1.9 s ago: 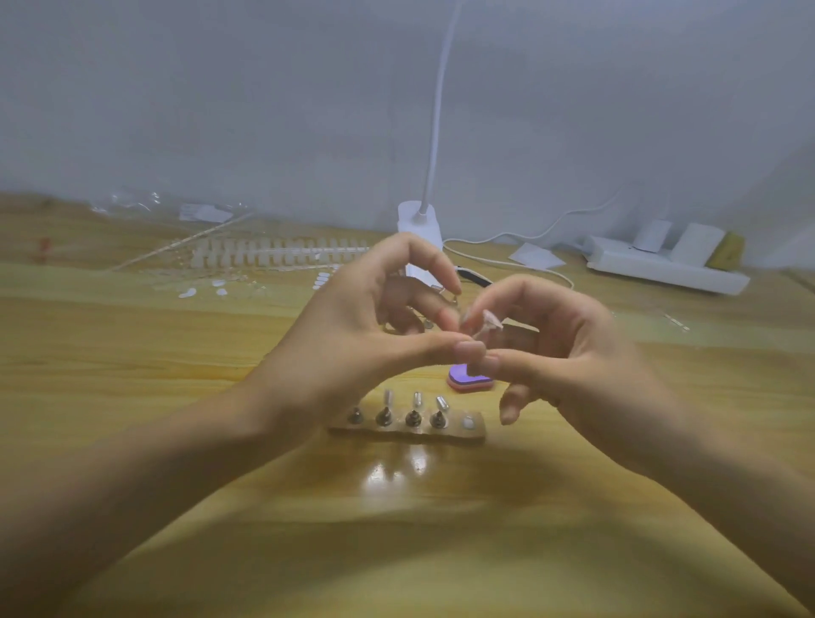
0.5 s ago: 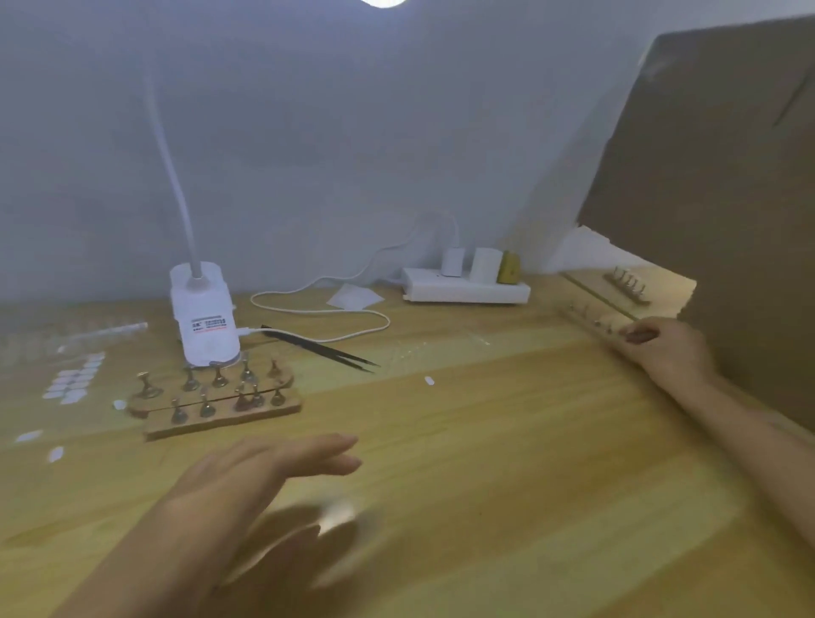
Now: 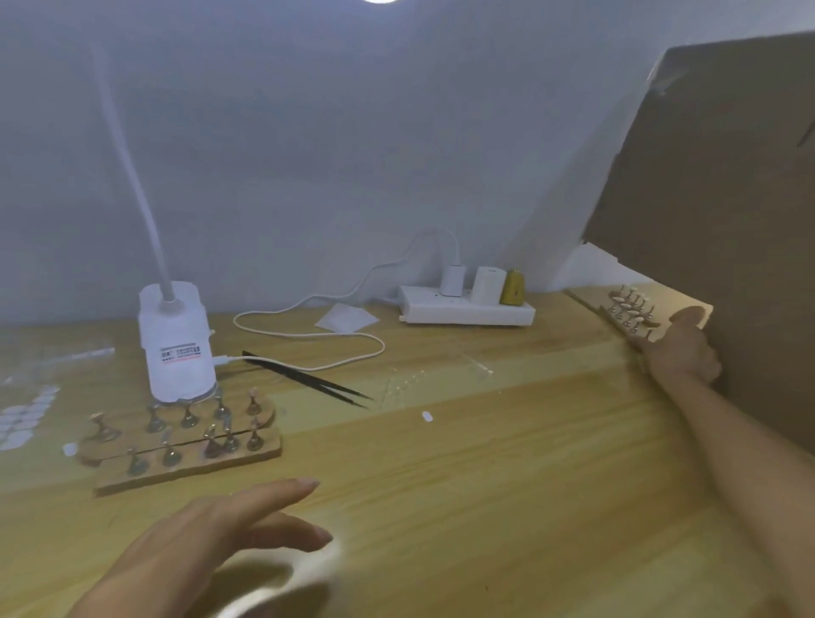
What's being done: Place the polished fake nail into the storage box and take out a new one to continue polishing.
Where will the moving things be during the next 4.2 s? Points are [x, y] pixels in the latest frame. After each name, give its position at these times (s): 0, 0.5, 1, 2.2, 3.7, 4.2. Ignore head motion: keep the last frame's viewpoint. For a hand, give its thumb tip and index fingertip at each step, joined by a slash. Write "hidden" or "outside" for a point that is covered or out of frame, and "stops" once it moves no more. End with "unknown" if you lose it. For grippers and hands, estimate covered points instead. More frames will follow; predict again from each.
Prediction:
wooden nail stand: [628, 321] [611, 310] hidden hidden hidden hidden
wooden nail stand: [190, 461] [190, 461] [190, 461] outside outside outside
clear strip of fake nails: hidden hidden hidden [212, 530] [212, 530] [171, 503]
right hand: [629, 337]/[681, 321] [593, 337]/[607, 301] [249, 565]/[192, 493] [251, 505]/[252, 503] [229, 545]/[165, 406] [150, 589]/[162, 390]

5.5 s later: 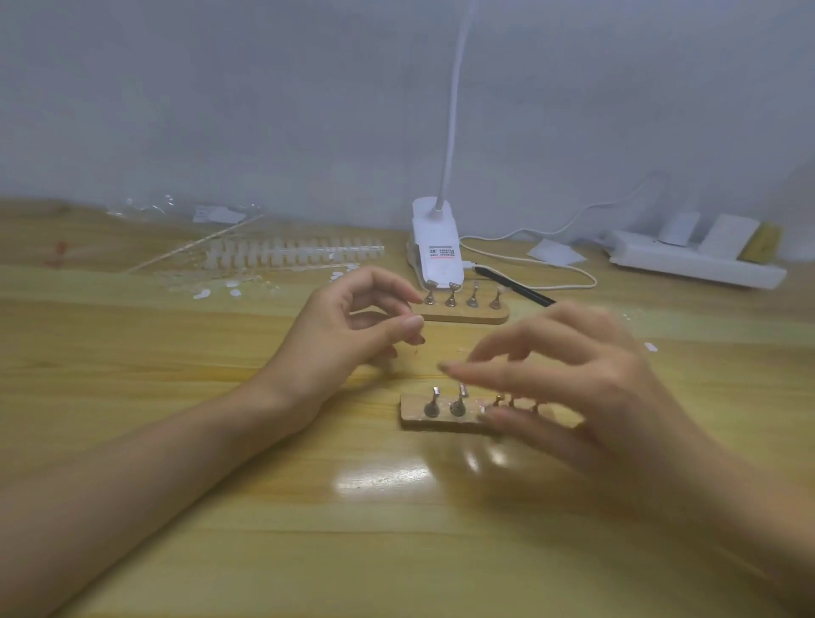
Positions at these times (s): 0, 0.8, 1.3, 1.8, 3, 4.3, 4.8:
purple buffing sponge: hidden [605, 359] [606, 361] [482, 344] [485, 343] [477, 343] [485, 334]
clear fake nail: [419, 336] [437, 343] [454, 338] [480, 334] stops
left hand: [426, 320]/[420, 303] [441, 334]/[439, 286] [460, 332]/[442, 282] [488, 329]/[473, 259] [481, 326]/[487, 273] [479, 322]/[479, 274] [479, 324]/[480, 283]
right hand: [480, 400]/[450, 366] [615, 372]/[605, 354] [601, 365]/[589, 355] [474, 354]/[476, 314] [485, 326]/[489, 264] [484, 330]/[499, 241] [489, 324]/[505, 240]

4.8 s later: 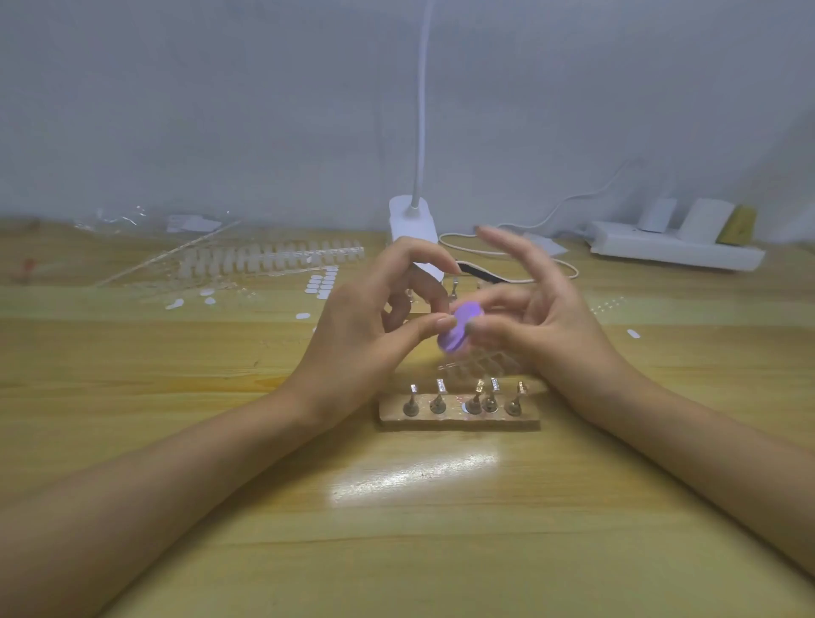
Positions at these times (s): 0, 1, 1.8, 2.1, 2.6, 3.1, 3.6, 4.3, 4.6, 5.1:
purple buffing sponge: [460, 327] [476, 314] [530, 317] [548, 339] stops
clear strip of fake nails: [481, 367] [481, 367] [481, 367] [481, 367] [481, 367] [481, 367] [481, 367] [481, 367] [456, 350] [450, 349]
clear fake nail: [455, 322] [465, 338] [450, 321] [474, 321] [456, 277] [416, 388] stops
left hand: [456, 318]/[453, 276] [469, 331]/[473, 285] [454, 312]/[432, 243] [471, 315]/[459, 243] [455, 259]/[431, 220] [428, 407]/[431, 289] [425, 402]/[423, 285] [419, 419]/[424, 299] [403, 341]/[420, 337] [422, 332]/[416, 335]
right hand: [466, 318]/[479, 232] [483, 299]/[492, 236] [530, 312]/[518, 268] [497, 326]/[477, 279] [449, 291]/[456, 276] [412, 396]/[415, 384] [407, 400]/[415, 388] [488, 366]/[478, 336] [480, 371]/[478, 325] [468, 357]/[474, 315]

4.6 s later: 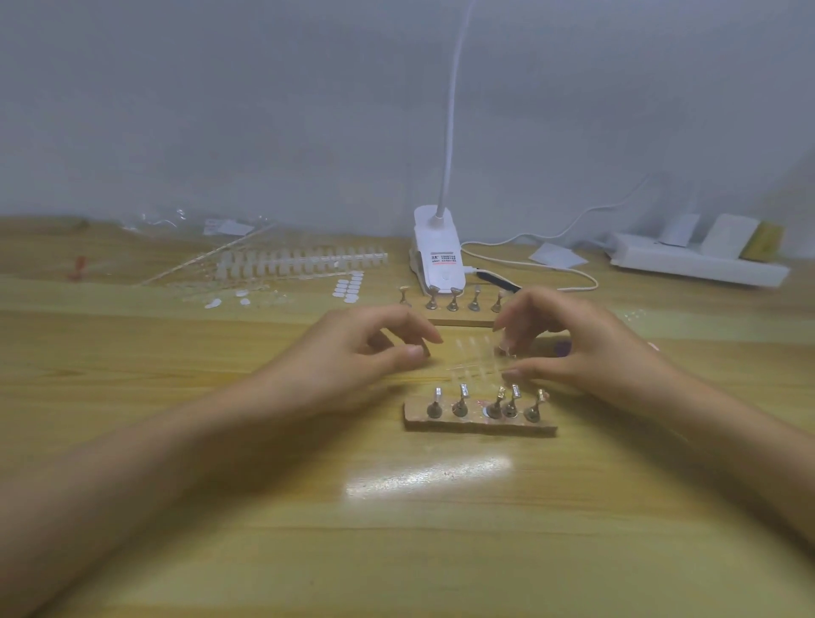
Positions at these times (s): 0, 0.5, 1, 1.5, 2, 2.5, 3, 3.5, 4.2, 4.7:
purple buffing sponge: [564, 348] [564, 348] [564, 348] [564, 348] [540, 317] [484, 343] [478, 347] [487, 336] [474, 358] [473, 354]
clear strip of fake nails: [481, 358] [474, 356] [476, 329] [487, 347] [487, 347] hidden hidden hidden hidden hidden
clear fake nail: hidden [451, 345] [458, 319] [441, 307] [458, 319] [467, 327] stops
left hand: [428, 346]/[444, 343] [446, 339]/[440, 342] [455, 317]/[440, 325] [439, 303]/[436, 316] [469, 322]/[448, 323] [464, 326]/[456, 330] [467, 329]/[461, 329] [476, 337]/[469, 338] [469, 334]/[464, 336] [468, 332]/[463, 335]
right hand: [500, 378]/[500, 333] [489, 364]/[495, 324] [496, 333]/[509, 297] [516, 330]/[516, 301] [543, 332]/[541, 316] [478, 340]/[473, 328] [485, 337]/[475, 331] [488, 326]/[475, 324] [473, 343]/[466, 341] [476, 343]/[466, 340]

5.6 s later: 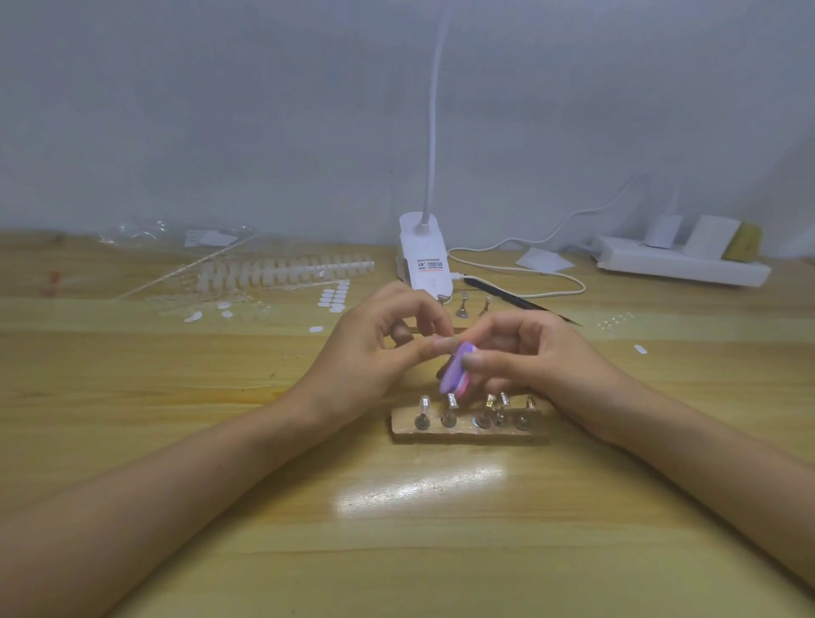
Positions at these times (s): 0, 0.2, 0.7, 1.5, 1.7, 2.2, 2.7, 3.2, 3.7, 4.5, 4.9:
purple buffing sponge: [457, 368] [460, 367] [454, 369] [473, 334] [462, 350] [463, 350] [472, 333] [461, 352] [453, 366] [470, 336] [462, 352]
right hand: [465, 349]/[456, 349] [463, 349]/[458, 344] [468, 351]/[454, 341] [481, 333]/[465, 322] [470, 348]/[454, 333] [473, 343]/[456, 328] [481, 335]/[464, 321] [468, 352]/[452, 337] [468, 353]/[451, 340] [480, 330]/[459, 322] [470, 335]/[451, 336]

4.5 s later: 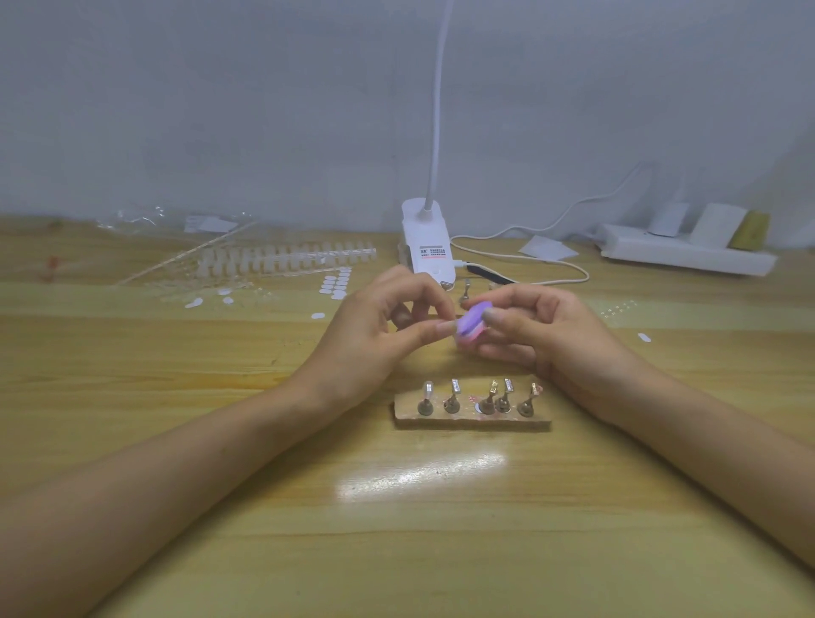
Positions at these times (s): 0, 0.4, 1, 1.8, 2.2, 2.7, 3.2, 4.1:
purple buffing sponge: [474, 322] [466, 338] [480, 317] [453, 346] [458, 339] [476, 311] [474, 335] [474, 335]
clear fake nail: [458, 327] [458, 329] [462, 327] [455, 325] [456, 327] [453, 317] [467, 338] [453, 388]
left hand: [459, 327]/[454, 326] [456, 331]/[452, 330] [460, 326]/[456, 328] [456, 322]/[450, 323] [458, 324]/[453, 323] [458, 315]/[446, 319] [472, 335]/[468, 346] [478, 406]/[475, 340]
right hand: [484, 317]/[462, 309] [474, 321]/[455, 323] [488, 305]/[464, 308] [472, 331]/[452, 318] [476, 328]/[456, 316] [495, 306]/[474, 296] [471, 352]/[465, 315] [449, 402]/[451, 380]

